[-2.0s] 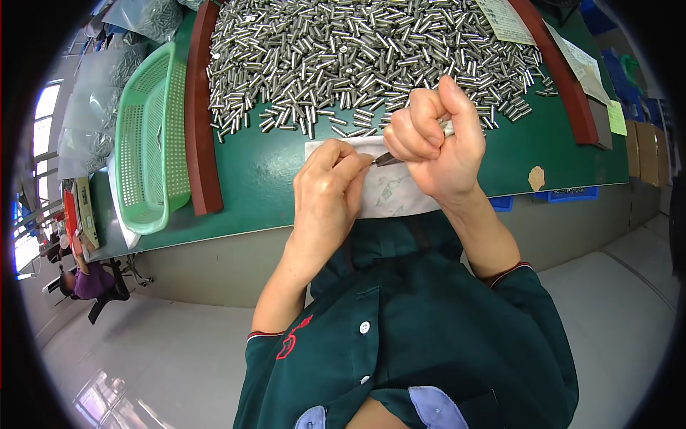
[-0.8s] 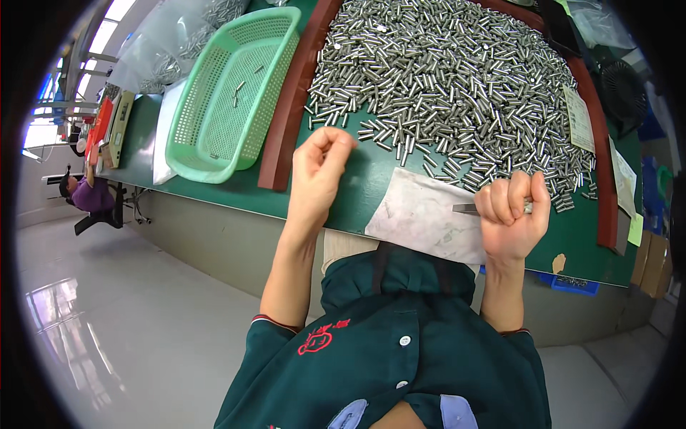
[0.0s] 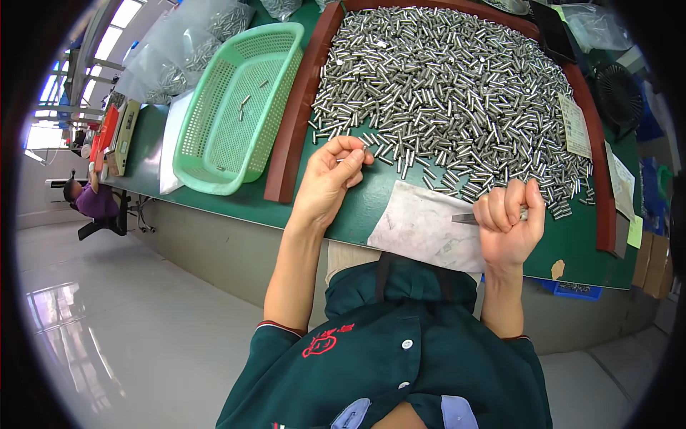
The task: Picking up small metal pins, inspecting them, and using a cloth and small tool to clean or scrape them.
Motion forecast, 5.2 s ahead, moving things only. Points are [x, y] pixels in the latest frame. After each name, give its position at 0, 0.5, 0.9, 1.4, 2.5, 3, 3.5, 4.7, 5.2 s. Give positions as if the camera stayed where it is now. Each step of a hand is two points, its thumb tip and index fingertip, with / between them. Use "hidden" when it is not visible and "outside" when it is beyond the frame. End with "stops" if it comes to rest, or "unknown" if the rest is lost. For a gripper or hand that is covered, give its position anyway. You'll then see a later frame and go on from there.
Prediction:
small steel pin: hidden hidden hidden hidden hidden hidden [369, 138] [439, 219] [439, 219]
left hand: [359, 152]/[363, 148] [357, 151]/[365, 148] [348, 145]/[363, 141] [354, 142]/[352, 138] [353, 141]/[364, 135] [358, 142]/[358, 137] [367, 147]/[365, 149] [430, 220]/[425, 219] [429, 220]/[426, 217]

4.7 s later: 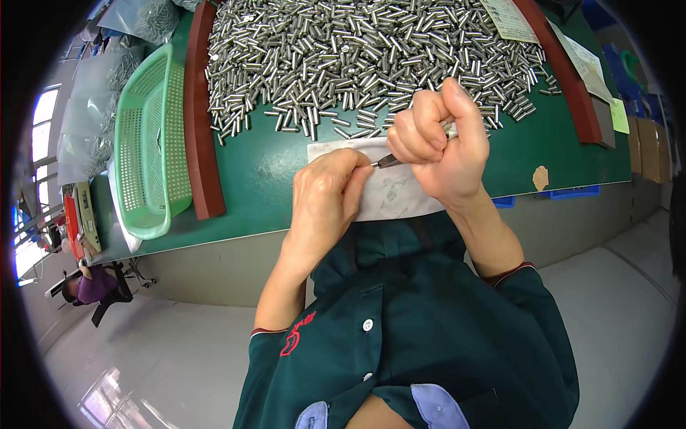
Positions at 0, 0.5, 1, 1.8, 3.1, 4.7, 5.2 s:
small steel pin: [373, 165] [373, 165] [376, 165] [299, 140] hidden hidden hidden
left hand: [363, 170]/[357, 171] [362, 170]/[358, 169] [363, 170]/[359, 171] [286, 137]/[304, 134] [284, 138]/[283, 137] [257, 123]/[262, 126] [273, 130]/[276, 132]
right hand: [450, 78]/[445, 143] [448, 79]/[444, 143] [417, 94]/[425, 155] [429, 89]/[438, 141] [433, 87]/[441, 136] unknown

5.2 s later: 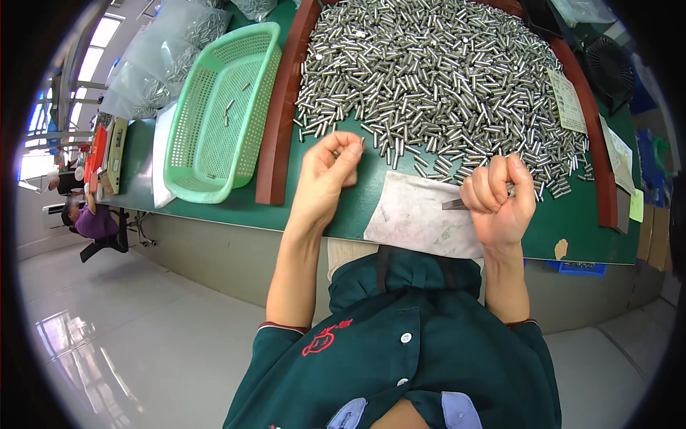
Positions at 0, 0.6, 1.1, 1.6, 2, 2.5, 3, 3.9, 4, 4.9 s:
small metal scraper with wrapped handle: hidden [468, 212] [422, 196] [474, 178] [483, 195] [478, 210] [475, 221] [500, 213] [501, 213] [501, 206]
small steel pin: [362, 140] [378, 160] [378, 164] hidden hidden hidden hidden hidden hidden hidden
small steel pin: hidden hidden hidden hidden hidden [417, 162] [397, 176] hidden hidden hidden
left hand: [359, 148]/[359, 151] [372, 166]/[373, 159] [371, 167]/[376, 162] [367, 154]/[373, 168] [410, 162]/[413, 157] [412, 166]/[406, 159] [391, 174]/[398, 179] [381, 164]/[394, 153] [380, 166]/[394, 156] [389, 173]/[392, 164]

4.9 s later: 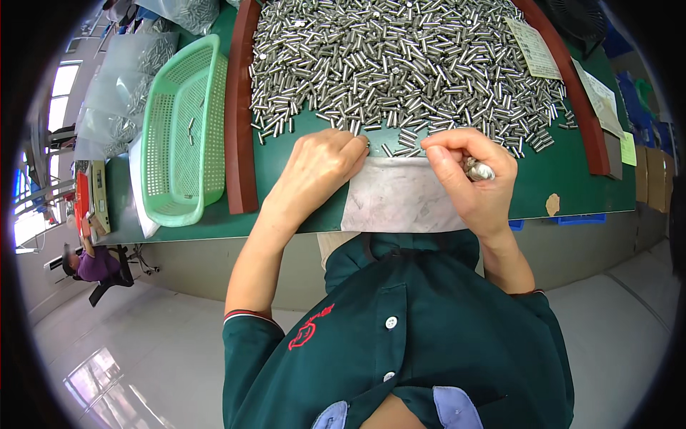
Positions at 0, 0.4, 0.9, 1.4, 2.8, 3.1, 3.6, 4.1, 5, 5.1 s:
small metal scraper with wrapped handle: [475, 169] [475, 166] [469, 161] [485, 169] [481, 171] [488, 172] stops
small steel pin: [368, 145] [367, 146] [333, 134] [313, 127] hidden hidden hidden hidden hidden hidden
left hand: [356, 155]/[357, 145] [360, 152]/[358, 144] [334, 140]/[332, 132] [302, 127]/[314, 135] [163, 133]/[159, 129] [320, 135]/[317, 128] [372, 143]/[368, 139] [384, 142]/[384, 131] [373, 140]/[382, 126] [372, 142]/[381, 128]
right hand: [431, 152]/[427, 145] [430, 150]/[426, 144] [428, 146]/[425, 141] [447, 152]/[442, 146] [443, 150]/[439, 143] [447, 151]/[443, 144] [459, 152]/[453, 147] stops

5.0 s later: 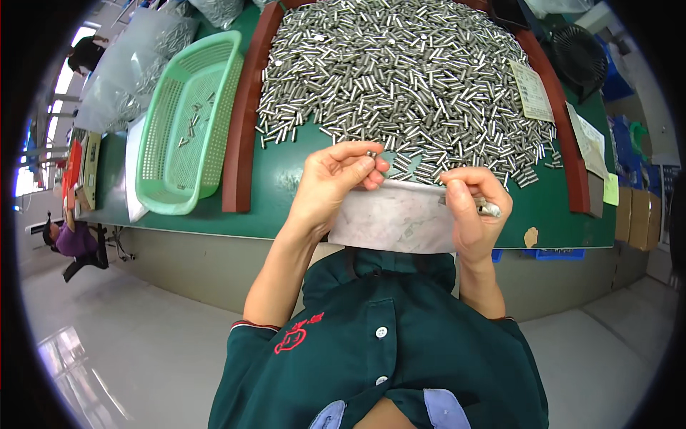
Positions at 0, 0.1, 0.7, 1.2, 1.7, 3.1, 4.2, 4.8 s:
small metal scraper with wrapped handle: [475, 205] [473, 205] [473, 202] [475, 230] [487, 221] hidden hidden [481, 210]
pair of small steel pins: [372, 154] [371, 157] [365, 153] [361, 164] hidden [389, 169] hidden hidden
left hand: [369, 161]/[378, 149] [368, 162]/[377, 151] [360, 150]/[374, 147] [356, 175]/[362, 163] [406, 208]/[412, 204] [379, 162]/[403, 165] [330, 159]/[323, 152] [320, 149]/[328, 152]
right hand: [447, 183]/[443, 178] [447, 183]/[444, 178] [448, 182]/[446, 177] [435, 202]/[436, 197] [492, 201]/[473, 204] unknown

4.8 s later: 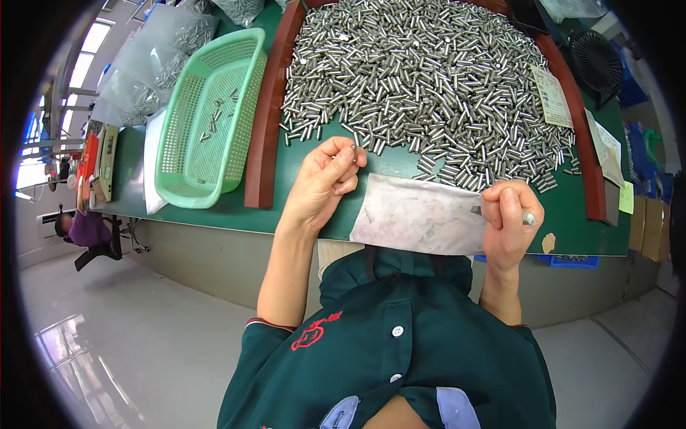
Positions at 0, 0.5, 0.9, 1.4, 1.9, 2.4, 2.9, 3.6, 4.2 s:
small steel pin: [355, 152] [353, 152] [340, 150] hidden hidden hidden hidden hidden hidden
left hand: [346, 148]/[354, 152] [344, 148]/[356, 145] [325, 137]/[342, 142] [345, 145]/[349, 137] [351, 151]/[354, 148] [341, 147]/[354, 140] [338, 140]/[331, 137] [338, 144]/[341, 144] [339, 150]/[348, 145]

